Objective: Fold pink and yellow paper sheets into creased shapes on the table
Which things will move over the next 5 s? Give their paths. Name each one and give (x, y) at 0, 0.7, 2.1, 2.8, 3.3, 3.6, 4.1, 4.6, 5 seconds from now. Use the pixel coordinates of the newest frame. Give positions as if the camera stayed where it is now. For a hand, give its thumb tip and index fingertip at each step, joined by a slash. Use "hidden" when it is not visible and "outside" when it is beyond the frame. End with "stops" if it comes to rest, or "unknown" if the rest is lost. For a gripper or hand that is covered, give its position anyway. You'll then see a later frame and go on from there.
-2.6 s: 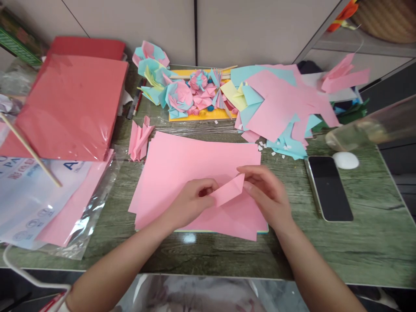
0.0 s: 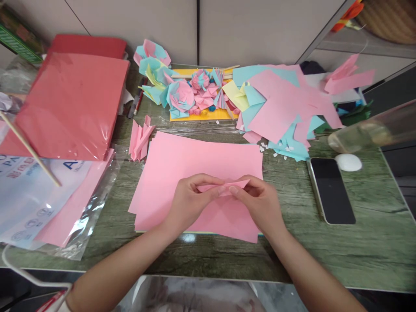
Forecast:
folded pink paper piece: (224, 187) (225, 189) (226, 186) (225, 187) (224, 188) (224, 187) (230, 185) (232, 183) (239, 181)
left hand: (225, 188)/(223, 186) (224, 188)/(223, 187) (226, 191)/(225, 182) (229, 192)/(221, 186) (227, 192)/(220, 188) (226, 190)/(221, 183) (223, 187)/(218, 180) (216, 183)/(213, 173) (220, 183)/(217, 174)
right hand: (229, 188)/(230, 187) (230, 187)/(232, 193) (234, 183)/(235, 188) (230, 186)/(232, 189) (228, 189)/(228, 193) (232, 185)/(233, 191) (239, 182)/(243, 192) (242, 180)/(245, 189) (232, 187)/(233, 185)

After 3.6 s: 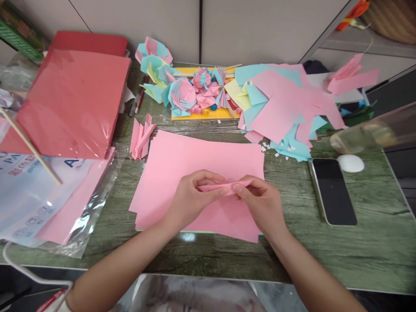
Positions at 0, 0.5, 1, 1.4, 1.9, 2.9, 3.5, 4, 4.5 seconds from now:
folded pink paper piece: (226, 186) (231, 185) (233, 182) (241, 181) (230, 189) (239, 181) (236, 184) (231, 181) (227, 185)
left hand: (228, 190)/(222, 183) (225, 187)/(220, 180) (218, 182)/(215, 172) (222, 183)/(219, 173) (228, 189)/(233, 186) (223, 191)/(223, 183) (225, 191)/(221, 188) (224, 186)/(218, 178) (229, 191)/(226, 183)
right hand: (234, 185)/(234, 191) (241, 182)/(245, 192) (243, 179)/(247, 189) (234, 187)/(235, 184) (241, 189)/(235, 194) (251, 187)/(252, 183) (248, 190)/(252, 187) (245, 182)/(254, 182) (236, 187)/(239, 169)

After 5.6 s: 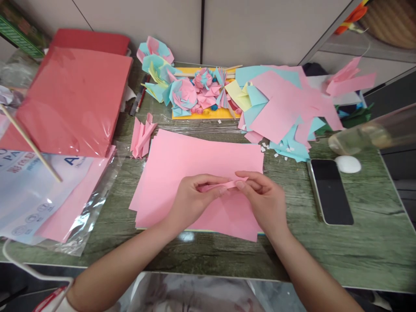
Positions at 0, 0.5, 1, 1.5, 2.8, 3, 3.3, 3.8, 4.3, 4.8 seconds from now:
right hand: (237, 182)/(235, 174) (232, 187)/(229, 183) (230, 189)/(230, 191) (234, 186)/(235, 195) (241, 180)/(243, 191) (239, 180)/(242, 190) (239, 179)/(240, 188) (226, 189)/(228, 192) (233, 185)/(232, 192) (240, 181)/(241, 189)

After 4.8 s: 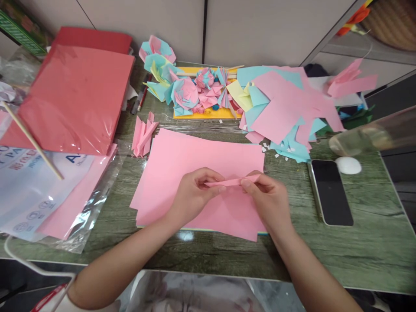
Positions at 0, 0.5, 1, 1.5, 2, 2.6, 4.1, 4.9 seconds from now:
folded pink paper piece: (231, 182) (228, 184) (229, 185) (236, 179) (236, 180) (235, 174) (226, 175) (227, 178)
left hand: (227, 187)/(223, 183) (229, 190)/(226, 182) (230, 190)/(226, 182) (225, 187)/(222, 176) (227, 187)/(222, 173) (220, 178)/(217, 176) (216, 177)/(214, 166) (221, 180)/(221, 172)
right hand: (241, 180)/(242, 189) (236, 181)/(235, 187) (230, 188)/(230, 189) (238, 181)/(237, 183) (240, 182)/(241, 184) (254, 177)/(244, 169) (243, 179)/(240, 178) (243, 178)/(240, 179)

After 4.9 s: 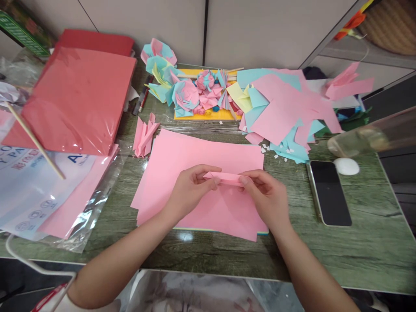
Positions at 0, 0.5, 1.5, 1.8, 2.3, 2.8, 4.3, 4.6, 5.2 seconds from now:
folded pink paper piece: (227, 178) (228, 180) (230, 182) (231, 180) (234, 180) (235, 179) (230, 188) (229, 185) (227, 184)
left hand: (221, 180)/(221, 172) (221, 178)/(222, 174) (225, 184)/(227, 178) (223, 183)/(226, 176) (220, 182)/(230, 176) (219, 176)/(229, 173) (229, 189)/(226, 198) (225, 187)/(218, 197) (225, 187)/(218, 200)
right hand: (242, 178)/(240, 180) (239, 183)/(237, 181) (239, 185)/(240, 183) (242, 181)/(245, 172) (249, 174)/(250, 164) (258, 174)/(255, 162) (232, 187)/(233, 195) (236, 181)/(239, 192) (236, 180)/(237, 193)

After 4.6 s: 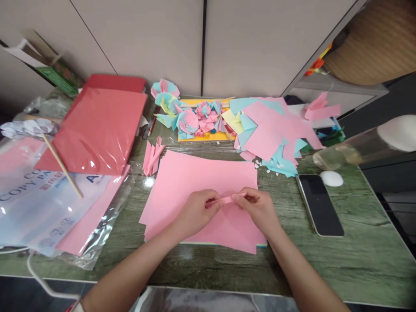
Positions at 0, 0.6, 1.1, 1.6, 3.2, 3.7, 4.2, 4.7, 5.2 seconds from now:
bunch of folded pink paper strips: (153, 157) (153, 157) (153, 157) (153, 157) (154, 150) (145, 143) (155, 148) (213, 171) (218, 186)
left hand: (223, 201)/(219, 210) (224, 201)/(218, 213) (219, 202)/(219, 211) (210, 207)/(209, 217) (161, 158)/(146, 154) (149, 154)/(145, 150) (158, 154)/(154, 150) (221, 185)/(222, 172) (227, 193)/(226, 189)
right hand: (233, 196)/(237, 205) (233, 195)/(235, 207) (241, 193)/(243, 204) (249, 195)/(246, 204) unknown

